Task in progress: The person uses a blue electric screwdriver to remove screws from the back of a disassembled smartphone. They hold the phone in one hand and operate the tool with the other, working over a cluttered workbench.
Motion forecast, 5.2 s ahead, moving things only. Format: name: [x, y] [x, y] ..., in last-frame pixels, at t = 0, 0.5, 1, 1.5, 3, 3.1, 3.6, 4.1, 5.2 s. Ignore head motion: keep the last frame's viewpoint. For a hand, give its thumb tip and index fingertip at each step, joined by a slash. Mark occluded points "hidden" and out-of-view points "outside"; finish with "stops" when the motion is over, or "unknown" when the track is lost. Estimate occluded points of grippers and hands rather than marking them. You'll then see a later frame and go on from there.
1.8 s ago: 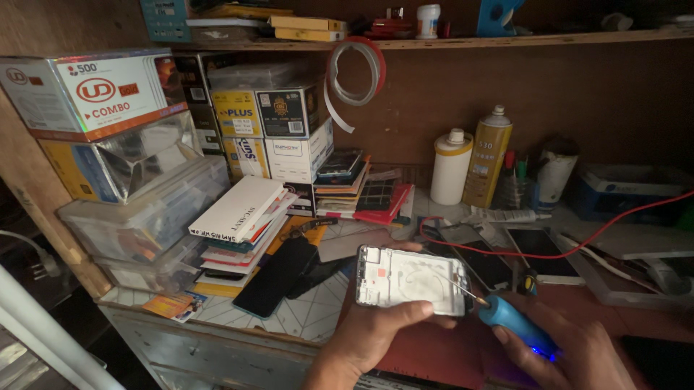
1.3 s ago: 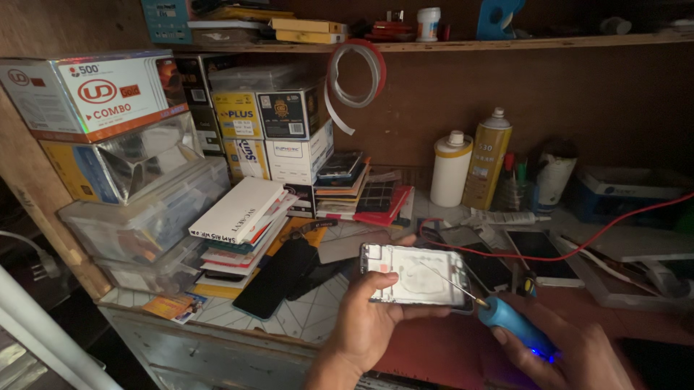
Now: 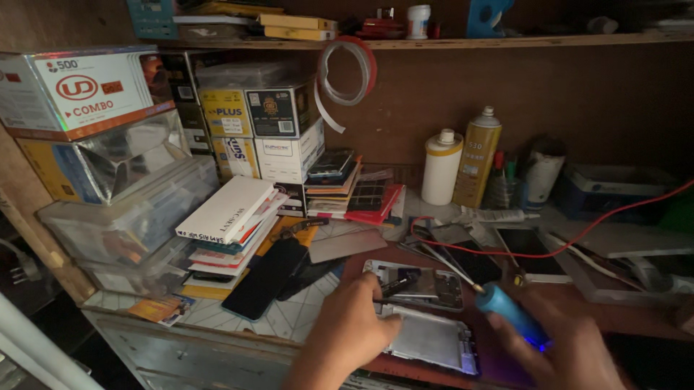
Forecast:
blue electric screwdriver: [510, 314] [500, 321] [501, 320] [502, 320] [496, 329] [494, 330] [491, 331] [484, 325] [489, 329]
left hand: [396, 321]/[376, 301] [371, 305]/[364, 294] [359, 312]/[353, 284] [360, 276]/[363, 251] [367, 278]/[369, 261] [387, 290]/[393, 266] [392, 295]/[392, 282] [388, 291]/[386, 277] [389, 290]/[379, 279]
right hand: [499, 326]/[511, 287] [492, 335]/[496, 294] [492, 333]/[498, 292] [492, 333]/[498, 291] [481, 345]/[480, 297] [478, 344]/[472, 289] [482, 348]/[476, 299] [479, 349]/[470, 296] [478, 346]/[476, 300]

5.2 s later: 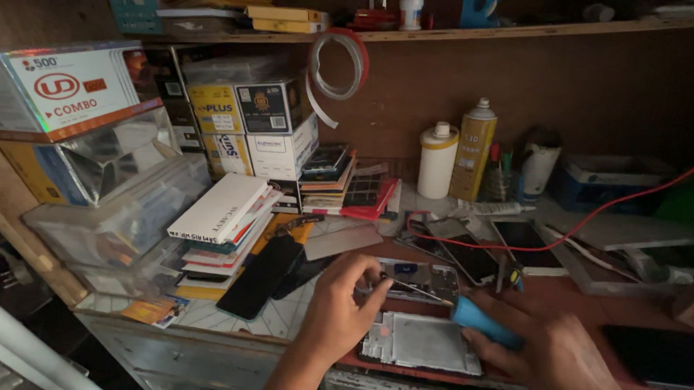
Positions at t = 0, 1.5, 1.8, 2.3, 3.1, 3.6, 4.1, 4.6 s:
white smartphone midframe: [421, 342] [427, 342] [427, 341] [425, 315] [423, 288] [405, 280] [405, 282] [399, 278]
blue electric screwdriver: [486, 323] [502, 311] [503, 311] [527, 293] [501, 309] [489, 319] [491, 319] [530, 303]
left hand: [385, 286]/[375, 275] [400, 380]/[391, 317] [403, 385]/[391, 315] [416, 327]/[408, 298] [396, 287]/[379, 260] [373, 262]/[421, 269] [375, 261]/[423, 268] [369, 256]/[418, 257]
right hand: [475, 340]/[473, 295] [486, 328]/[493, 284] [483, 326]/[493, 276] [514, 303]/[528, 271] [487, 322]/[503, 280] [482, 334]/[485, 293] [479, 335]/[485, 291] [536, 288]/[524, 287]

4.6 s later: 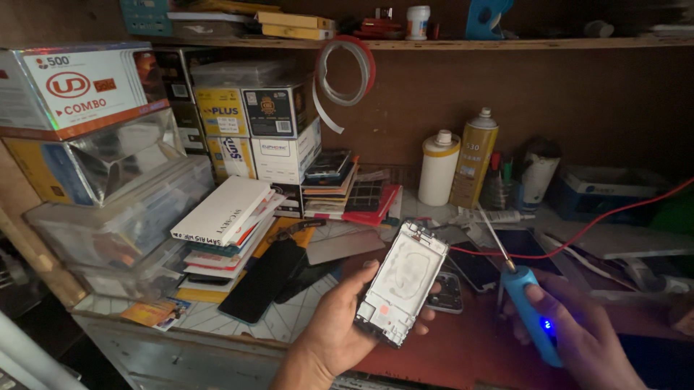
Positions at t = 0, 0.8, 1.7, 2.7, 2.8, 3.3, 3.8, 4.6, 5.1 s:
blue electric screwdriver: [529, 310] [493, 332] stops
left hand: [373, 261]/[421, 263] [381, 267]/[429, 273] [380, 266]/[430, 274] [380, 266]/[429, 273] [379, 266]/[429, 274] [379, 266]/[429, 271] [380, 267]/[429, 276] stops
right hand: [536, 295]/[524, 295] [484, 342]/[487, 301] [484, 339]/[487, 297] [484, 335]/[489, 298] [485, 337]/[488, 296] [484, 335]/[484, 295] [484, 335]/[488, 292] [488, 335]/[489, 298] [486, 336]/[489, 292]

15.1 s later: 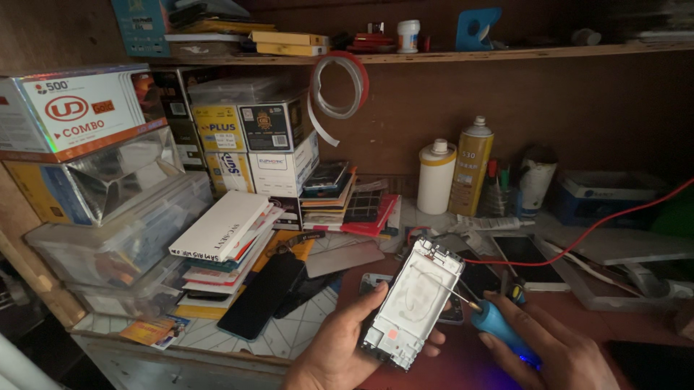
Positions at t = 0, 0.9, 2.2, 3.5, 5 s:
left hand: [378, 283]/[430, 288] [378, 281]/[430, 291] [377, 283]/[429, 288] [372, 286]/[421, 281] [380, 299]/[419, 281]

